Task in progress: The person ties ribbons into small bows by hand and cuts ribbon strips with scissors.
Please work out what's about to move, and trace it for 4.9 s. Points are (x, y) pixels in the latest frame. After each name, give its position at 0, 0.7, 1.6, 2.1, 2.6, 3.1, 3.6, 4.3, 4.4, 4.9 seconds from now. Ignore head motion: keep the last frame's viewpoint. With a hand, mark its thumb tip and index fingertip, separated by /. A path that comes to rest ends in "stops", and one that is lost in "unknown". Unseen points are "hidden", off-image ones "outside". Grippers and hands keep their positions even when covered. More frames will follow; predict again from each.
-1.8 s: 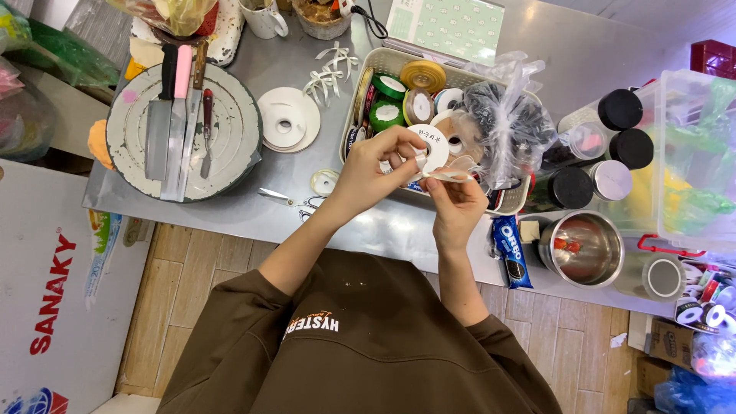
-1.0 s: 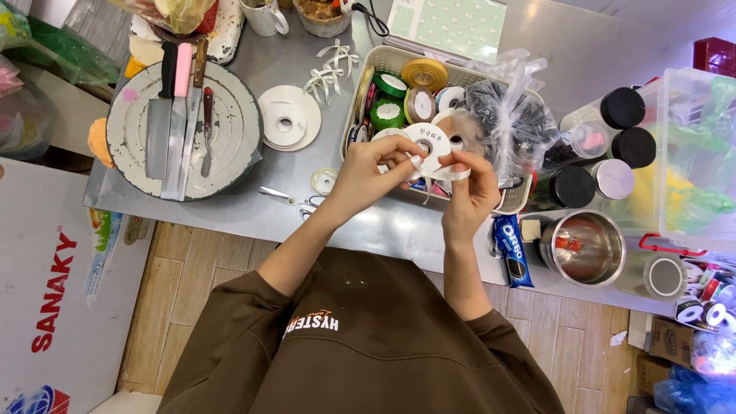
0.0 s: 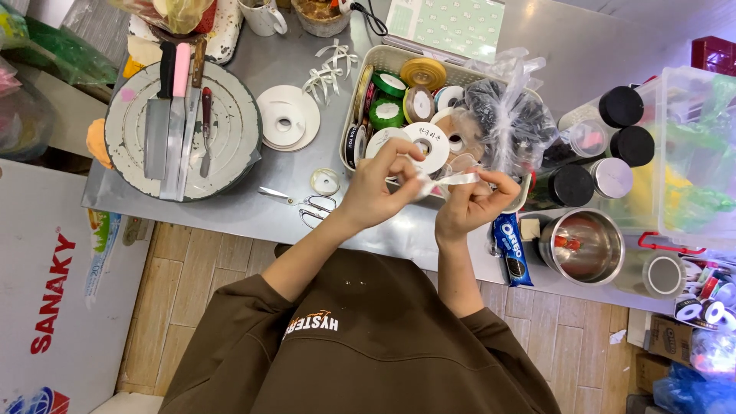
white ribbon bow: (438, 182) (438, 181) (425, 171) (423, 169) (423, 169) (423, 172) (426, 167) (417, 156) (417, 156) (427, 164)
left hand: (423, 183)/(418, 160) (402, 196)/(394, 155) (408, 165)/(410, 156) (411, 161)/(419, 141) (410, 163)/(402, 163) (402, 162)/(394, 157) (414, 177)/(408, 141) (409, 159)/(389, 127) (410, 160)/(390, 129) (417, 176)/(410, 149)
right hand: (470, 174)/(485, 176) (464, 166)/(496, 171) (438, 166)/(439, 158) (441, 168)/(438, 160) (435, 166)/(442, 157) (442, 173)/(448, 182) (443, 160)/(454, 155) (413, 179)/(434, 157) (413, 180)/(434, 156) (449, 159)/(449, 150)

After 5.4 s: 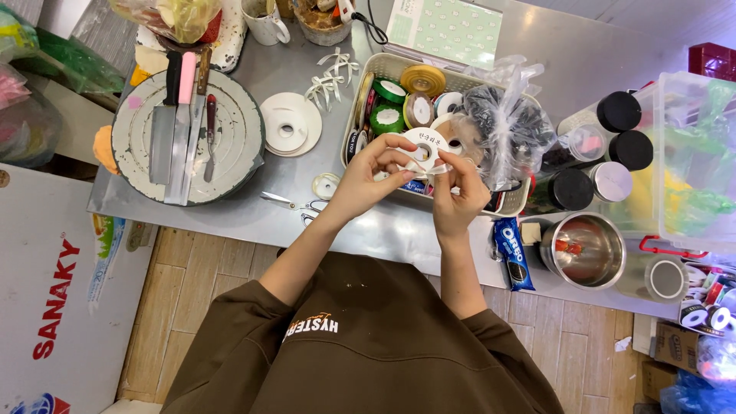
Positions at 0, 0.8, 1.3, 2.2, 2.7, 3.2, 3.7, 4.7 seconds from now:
left hand: (410, 175)/(411, 150) (406, 165)/(398, 164) (414, 177)/(402, 145) (406, 163)/(410, 149) (415, 167)/(414, 160) (403, 163)/(398, 158) (404, 162)/(399, 156) (402, 157)/(396, 143)
right hand: (438, 160)/(442, 151) (433, 167)/(443, 174) (444, 169)/(456, 173) (428, 168)/(432, 162) (429, 167)/(434, 165) (429, 166)/(441, 167) (433, 172)/(445, 177) (434, 171)/(429, 163)

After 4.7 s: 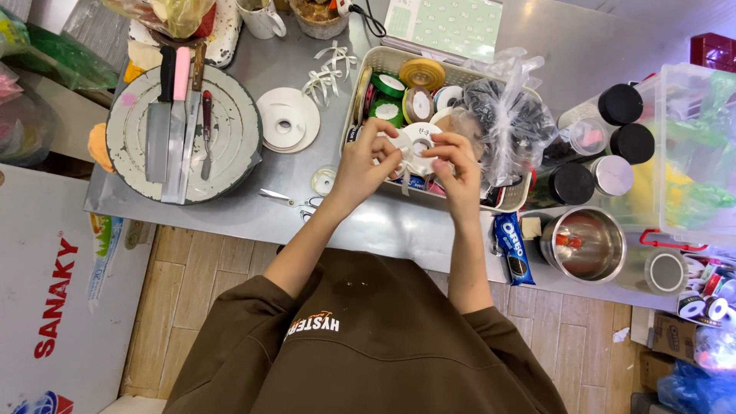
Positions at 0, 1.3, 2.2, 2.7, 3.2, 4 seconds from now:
left hand: (398, 151)/(392, 136) (410, 169)/(406, 167) (409, 164)/(408, 142) (411, 176)/(412, 143) (401, 165)/(405, 143) (407, 159)/(408, 146)
right hand: (431, 164)/(426, 156) (419, 160)/(425, 156) (438, 156)/(435, 144) (441, 153)/(441, 141) (435, 152)/(438, 145) (430, 160)/(439, 162)

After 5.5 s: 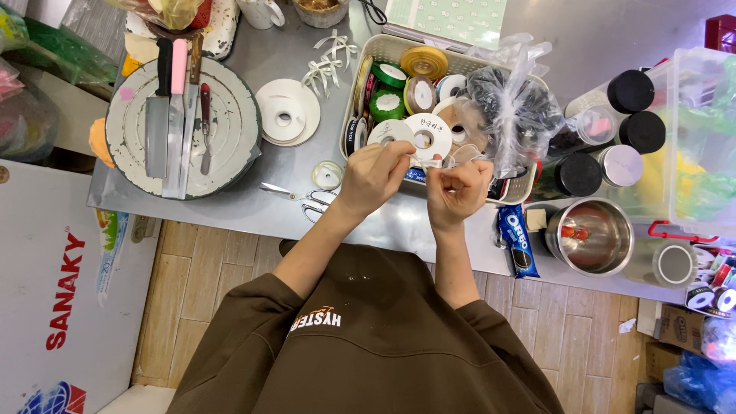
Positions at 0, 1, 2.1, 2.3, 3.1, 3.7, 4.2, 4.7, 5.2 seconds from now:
white ribbon bow: (421, 162) (414, 169) (415, 169) (416, 168) (414, 164) (415, 159) (419, 157) (420, 162) (393, 147)
left hand: (408, 155)/(408, 149) (411, 159)/(402, 132) (409, 173)/(403, 150) (412, 172)/(405, 148) (407, 179)/(400, 153) (408, 168)/(408, 164) (407, 164)/(414, 171) (412, 184)/(412, 172) (378, 174)/(386, 165)
right hand: (437, 162)/(450, 172) (419, 178)/(423, 171) (421, 175)/(425, 164) (418, 176)/(423, 165) (422, 171)/(424, 161) (419, 170)/(423, 161) (421, 172)/(427, 163) (431, 168)/(434, 162) (418, 151)/(426, 143)

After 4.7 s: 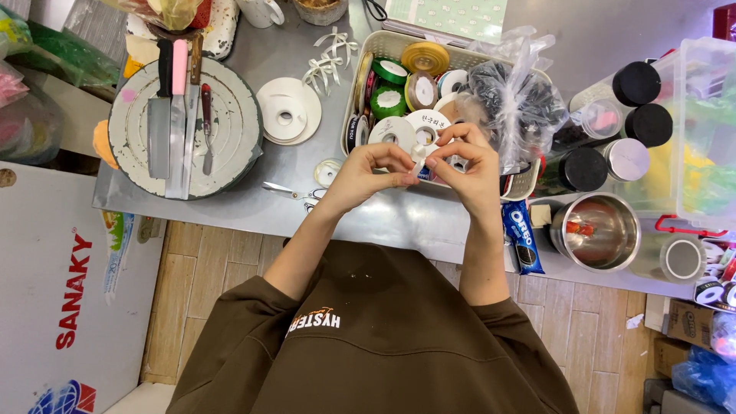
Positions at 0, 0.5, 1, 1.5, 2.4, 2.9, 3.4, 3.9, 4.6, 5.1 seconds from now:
white ribbon bow: (419, 158) (391, 142) (309, 103) (249, 53) (276, 69) (282, 77) (256, 64) (261, 85) (273, 115) (281, 112)
silver scissors: (296, 194) (296, 194) (296, 194) (299, 209) (275, 141) (281, 147) (304, 165) (314, 203) (250, 173) (250, 173)
left hand: (410, 179)/(410, 167) (376, 169)/(384, 160) (305, 137)/(305, 125) (250, 97)/(249, 74) (268, 130)/(277, 89) (271, 137)/(283, 98) (258, 114)/(258, 78) (256, 111)/(231, 76) (250, 110)/(249, 78) (262, 107)/(261, 95)
right hand: (429, 164)/(432, 157) (416, 146)/(424, 138) (325, 226)/(314, 208) (327, 225)/(315, 199) (290, 185)/(306, 167) (288, 186)/(304, 168) (298, 196)/(313, 177) (332, 216)/(328, 196) (289, 123)/(285, 114) (301, 114)/(299, 101)

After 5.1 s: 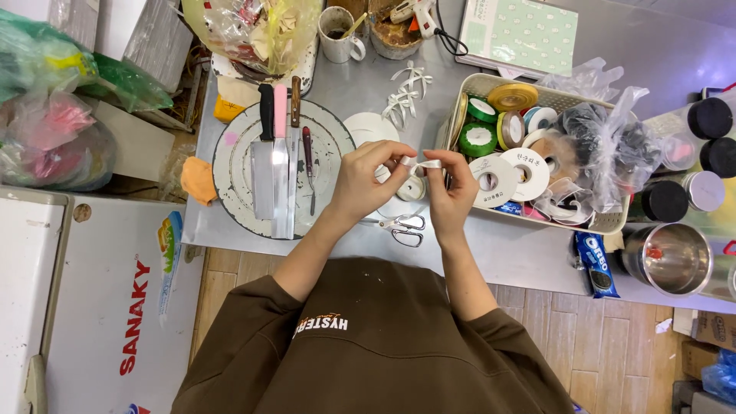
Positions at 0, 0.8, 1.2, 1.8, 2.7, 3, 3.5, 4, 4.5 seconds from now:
white ribbon bow: (417, 164) (425, 163) (414, 164) (428, 166) (422, 166) (424, 169) (423, 169) (425, 170) (430, 173)
left hand: (406, 163)/(410, 152) (412, 170)/(400, 130) (405, 168)/(396, 125) (413, 176)/(407, 146) (411, 173)/(416, 154) (412, 167)/(417, 152) (413, 159)/(408, 151) (414, 164)/(409, 156) (420, 175)/(413, 146)
right hand: (429, 164)/(428, 151) (438, 166)/(439, 154) (444, 169)/(459, 135) (443, 158)/(440, 147) (437, 165)/(440, 152) (435, 162)/(435, 152) (436, 165)/(446, 168) (442, 170)/(448, 180) (444, 172)/(454, 170)

